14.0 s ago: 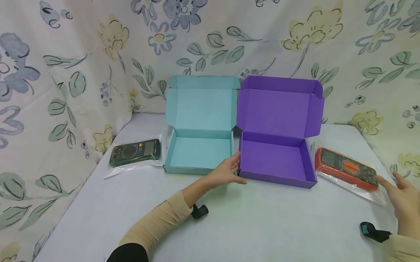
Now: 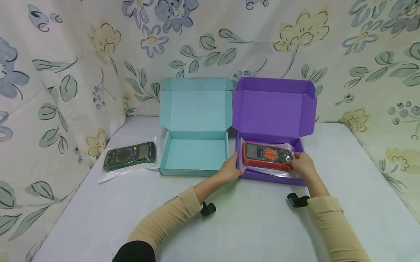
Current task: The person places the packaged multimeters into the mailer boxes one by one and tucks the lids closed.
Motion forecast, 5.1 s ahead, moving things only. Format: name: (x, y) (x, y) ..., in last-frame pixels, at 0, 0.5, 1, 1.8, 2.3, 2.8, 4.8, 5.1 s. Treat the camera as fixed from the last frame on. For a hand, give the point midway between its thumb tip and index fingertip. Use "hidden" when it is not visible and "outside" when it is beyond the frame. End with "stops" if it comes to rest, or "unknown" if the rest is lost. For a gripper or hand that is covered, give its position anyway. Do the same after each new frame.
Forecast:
purple cardboard mailer box: (272, 137) (272, 137) (272, 137) (272, 137) (273, 137) (275, 137) (277, 155) (276, 159)
left hand: (240, 162) (246, 161) (235, 136) (235, 124) (238, 121) (238, 120) (237, 135) (237, 140)
right hand: (292, 160) (290, 160) (323, 130) unknown

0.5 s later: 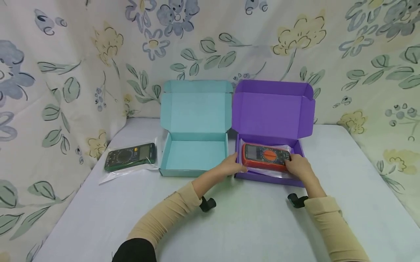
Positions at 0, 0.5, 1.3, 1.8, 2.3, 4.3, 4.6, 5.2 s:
purple cardboard mailer box: (271, 138) (271, 138) (271, 138) (271, 137) (273, 138) (275, 154) (274, 158) (274, 159)
left hand: (246, 162) (235, 137) (235, 126) (237, 123) (238, 122) (237, 137) (237, 141) (242, 153)
right hand: (289, 161) (322, 131) unknown

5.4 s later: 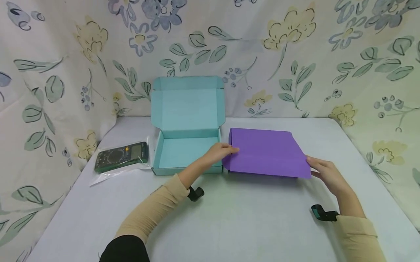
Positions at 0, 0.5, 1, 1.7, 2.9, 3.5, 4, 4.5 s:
left hand: (237, 150) (234, 155) (234, 159) (233, 161) (230, 165) (230, 165) (233, 165) (232, 161)
right hand: (304, 159) (306, 161) (305, 163) (304, 166) (304, 173) (305, 175) (306, 173) (304, 163)

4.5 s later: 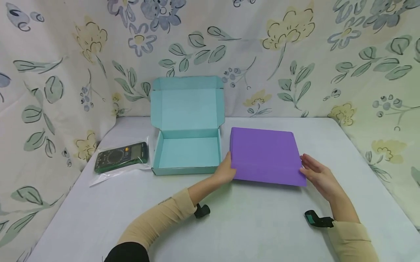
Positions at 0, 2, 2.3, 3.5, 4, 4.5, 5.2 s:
left hand: (231, 161) (233, 162) (233, 161) (230, 162) (229, 163) (219, 164) (191, 161)
right hand: (304, 162) (297, 161) (299, 161) (284, 144) (257, 147) (238, 150) (219, 149)

